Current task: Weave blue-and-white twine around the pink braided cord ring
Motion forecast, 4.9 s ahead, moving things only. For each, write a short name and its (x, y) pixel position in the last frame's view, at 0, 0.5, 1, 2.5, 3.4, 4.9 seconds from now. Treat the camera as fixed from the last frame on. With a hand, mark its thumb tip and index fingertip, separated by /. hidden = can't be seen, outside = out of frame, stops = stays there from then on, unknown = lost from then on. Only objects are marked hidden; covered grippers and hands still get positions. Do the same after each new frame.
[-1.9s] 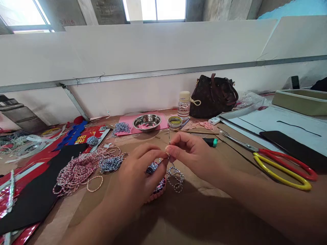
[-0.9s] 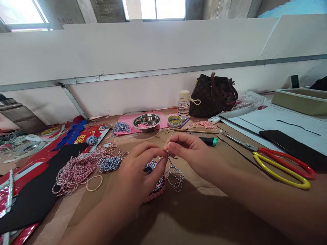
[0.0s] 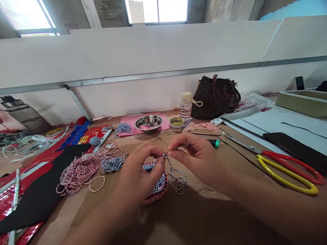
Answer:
left hand: (160, 155)/(163, 159) (156, 151)/(159, 151) (159, 155)/(163, 154) (167, 162)/(173, 161) (165, 158)/(170, 162) (168, 158)/(169, 164)
right hand: (169, 152)/(171, 152) (171, 149)/(168, 153) (170, 156)/(161, 158) (176, 154)/(172, 159) (178, 153)/(175, 159) (178, 152)/(172, 158)

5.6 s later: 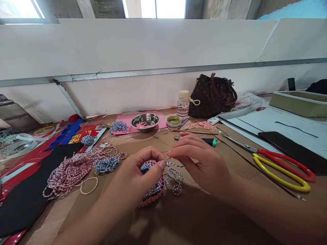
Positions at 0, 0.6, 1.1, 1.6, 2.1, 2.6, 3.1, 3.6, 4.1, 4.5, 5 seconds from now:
left hand: (163, 161)/(162, 168) (159, 163)/(162, 165) (161, 164)/(163, 168) (166, 162)/(166, 164) (165, 158)/(168, 157) (164, 159)/(168, 163) (162, 159)/(166, 163) (164, 159)/(166, 163) (168, 160)/(168, 165) (170, 161)/(168, 167) (166, 157)/(165, 162)
right hand: (176, 154)/(169, 160) (170, 163)/(167, 163) (171, 162)/(168, 164) (173, 160)/(170, 161) (172, 160)/(170, 160) (176, 159)/(172, 161) (173, 158)/(171, 159) (173, 158)/(171, 161) (173, 159)/(172, 162) (174, 160)/(172, 162) (172, 161)/(171, 165)

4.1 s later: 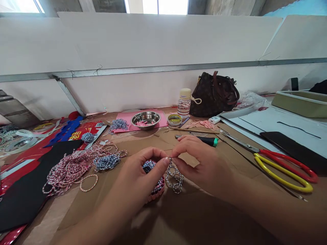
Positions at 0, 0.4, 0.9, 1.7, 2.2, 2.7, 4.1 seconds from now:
right hand: (175, 158)/(173, 161) (175, 158)/(174, 161) (173, 160)/(172, 163) (173, 163)/(172, 167) (174, 162)/(172, 166) (174, 158)/(172, 162) (177, 157)/(175, 165)

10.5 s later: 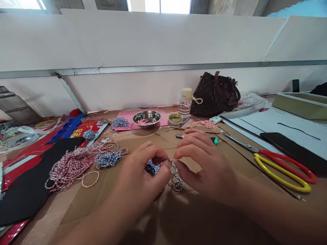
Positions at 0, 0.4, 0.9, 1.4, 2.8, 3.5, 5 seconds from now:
right hand: (177, 160)/(175, 163) (177, 163)/(171, 163) (175, 163)/(173, 166) (178, 156)/(177, 162) (172, 163)/(173, 166) (175, 160)/(174, 162) (177, 156)/(175, 155)

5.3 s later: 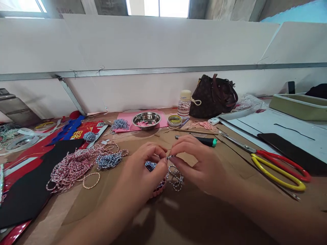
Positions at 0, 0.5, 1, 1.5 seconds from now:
black smartphone: (293, 153) (293, 153) (274, 141) (221, 165)
right hand: (173, 157)/(172, 159) (237, 141)/(232, 129) (275, 150)/(281, 139) (232, 179)/(223, 153)

